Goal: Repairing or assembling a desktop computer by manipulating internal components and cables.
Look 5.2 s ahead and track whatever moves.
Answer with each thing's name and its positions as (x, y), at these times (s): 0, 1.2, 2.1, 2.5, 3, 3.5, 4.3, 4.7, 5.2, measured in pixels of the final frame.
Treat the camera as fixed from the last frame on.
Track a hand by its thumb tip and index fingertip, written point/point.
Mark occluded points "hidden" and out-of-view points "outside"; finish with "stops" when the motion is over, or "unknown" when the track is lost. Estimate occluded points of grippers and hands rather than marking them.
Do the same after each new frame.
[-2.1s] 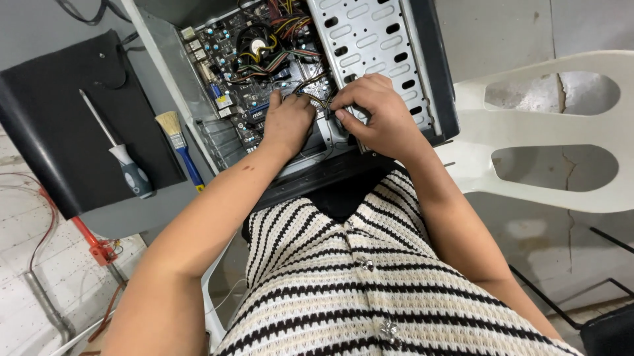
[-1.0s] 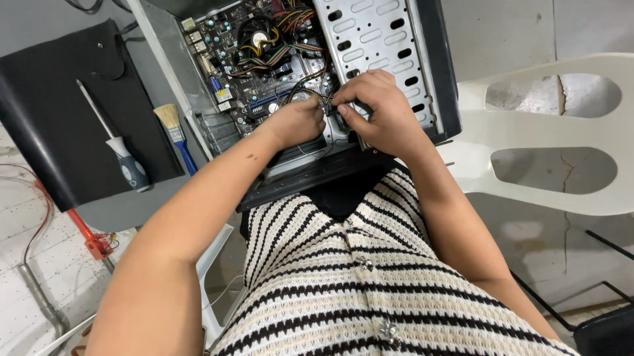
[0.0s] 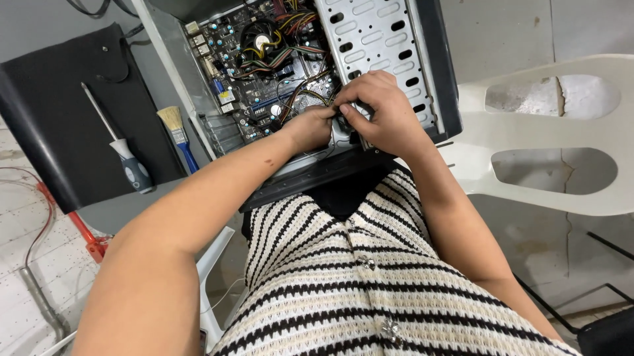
thin multicolored wire bundle: (315, 95) (317, 96) (313, 86) (319, 90) (330, 102) (337, 103) (338, 107) (326, 102) (323, 100)
left hand: (323, 122)/(317, 123) (313, 112)/(314, 110) (305, 140)/(304, 142) (308, 141)/(304, 147) (331, 116)/(329, 103) (331, 117)/(334, 108) (336, 118)/(336, 110) (316, 115)/(312, 109) (308, 108)/(309, 112)
right hand: (338, 106)/(335, 103) (338, 106)/(335, 104) (341, 100)/(337, 98) (344, 99)/(340, 97) (329, 119)/(333, 98) (341, 104)/(336, 92) (350, 96)/(340, 95) (351, 96)/(344, 77) (352, 97)/(343, 90)

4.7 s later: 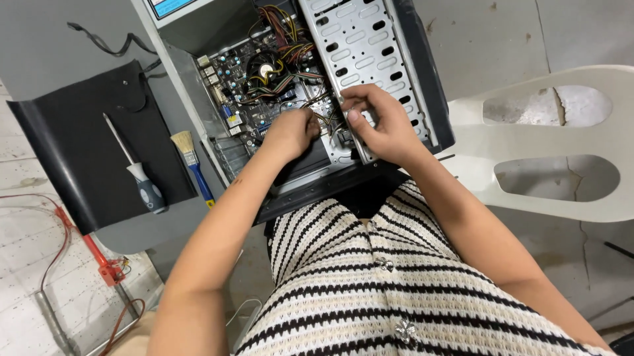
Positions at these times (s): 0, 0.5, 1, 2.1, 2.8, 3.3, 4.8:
left hand: (317, 132)/(313, 127) (310, 126)/(311, 129) (311, 123)/(311, 128) (315, 123)/(305, 129) (303, 125)/(309, 129) (317, 131)/(316, 126) (308, 131)/(307, 128)
right hand: (347, 112)/(340, 96) (348, 114)/(339, 107) (347, 114)/(339, 108) (348, 114)/(339, 108) (348, 115)/(339, 109) (347, 116)/(338, 111) (344, 118)/(337, 113)

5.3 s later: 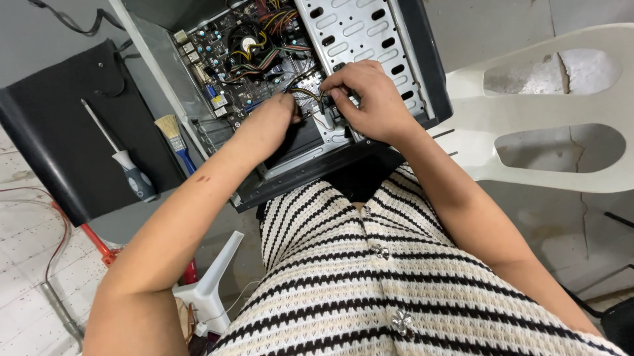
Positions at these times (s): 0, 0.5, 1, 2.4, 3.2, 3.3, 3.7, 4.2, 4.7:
left hand: (290, 123)/(289, 118) (302, 118)/(302, 115) (300, 115)/(306, 115) (309, 116)/(303, 114) (305, 112)/(307, 113) (306, 113)/(309, 112) (304, 114)/(308, 112) stops

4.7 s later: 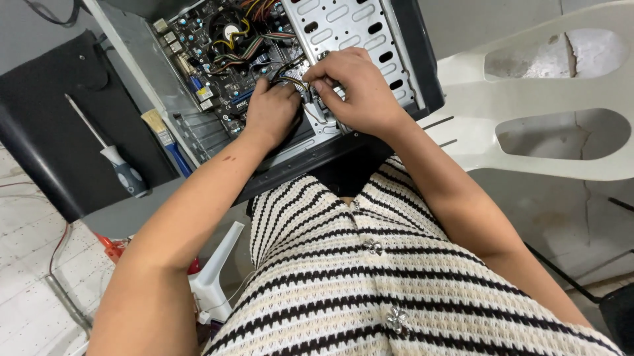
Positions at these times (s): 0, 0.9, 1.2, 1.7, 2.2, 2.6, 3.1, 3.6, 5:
thin multicolored wire bundle: (296, 82) (296, 82) (296, 82) (279, 82) (276, 84) (272, 84) (268, 82) (286, 65) (256, 90)
left hand: (294, 106)/(292, 104) (291, 104)/(296, 102) (290, 104)/(295, 104) (243, 126)/(243, 111) (259, 113)/(259, 109) (258, 115)/(260, 101) (231, 84)/(229, 74) (133, 121)/(131, 106) (174, 119)/(171, 99)
right hand: (319, 82)/(305, 81) (318, 82)/(306, 82) (318, 83)/(304, 82) (316, 83)/(305, 78) (317, 85)/(304, 82) (310, 86)/(295, 80) (267, 121)/(259, 122) (292, 92)/(289, 85) (289, 35)/(275, 31)

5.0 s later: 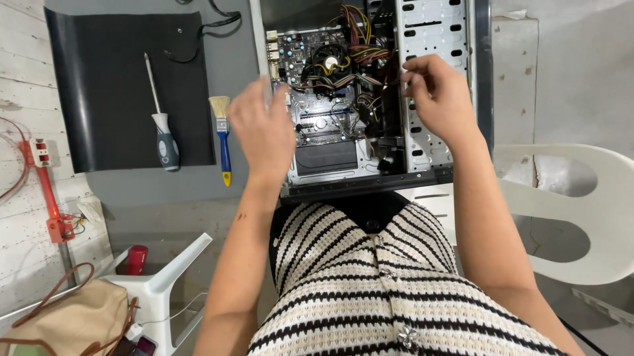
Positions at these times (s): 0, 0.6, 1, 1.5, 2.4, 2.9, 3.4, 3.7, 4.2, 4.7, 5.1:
thin multicolored wire bundle: (365, 109) (368, 112) (368, 124) (357, 129) (351, 127) stops
multicolored cable with black connector: (342, 81) (342, 81) (342, 81) (342, 81) (348, 86) (342, 91) (323, 100) (319, 102) (335, 112) (357, 107) (313, 120)
left hand: (280, 106)/(289, 90) (351, 112)/(348, 118) (355, 153)/(373, 155) (343, 168)/(358, 159) (319, 132)/(317, 112) (312, 120)/(313, 122) (292, 125)/(293, 95) (303, 118)/(298, 98) (325, 124)/(308, 102) (271, 110)/(259, 91) (268, 115)/(259, 91)
right hand: (416, 78)/(404, 72) (422, 86)/(410, 76) (370, 100)/(355, 111) (347, 100)/(346, 87) (367, 86)/(360, 88) (389, 64)/(375, 46) (328, 101)/(324, 100) (327, 109)/(328, 106) (337, 106)/(333, 102) (371, 95)/(366, 93) (306, 123)/(307, 122)

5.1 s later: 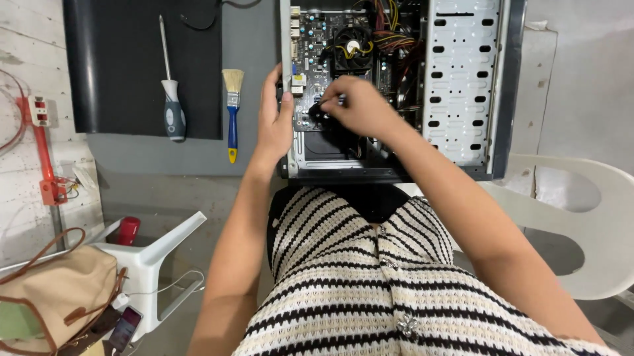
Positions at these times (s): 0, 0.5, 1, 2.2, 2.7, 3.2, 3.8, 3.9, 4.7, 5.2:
multicolored cable with black connector: (332, 103) (361, 105) (366, 106) (365, 107) (364, 108) (363, 108) (357, 110) (356, 108) (378, 94) (366, 94)
right hand: (324, 106)/(325, 104) (310, 124)/(316, 120) (310, 127)/(316, 123) (316, 123)/(309, 113) (318, 122)/(310, 111) (314, 120)/(308, 113) (305, 128)/(303, 120) (304, 130)/(302, 122) (344, 127)/(332, 127) (338, 131)/(339, 125)

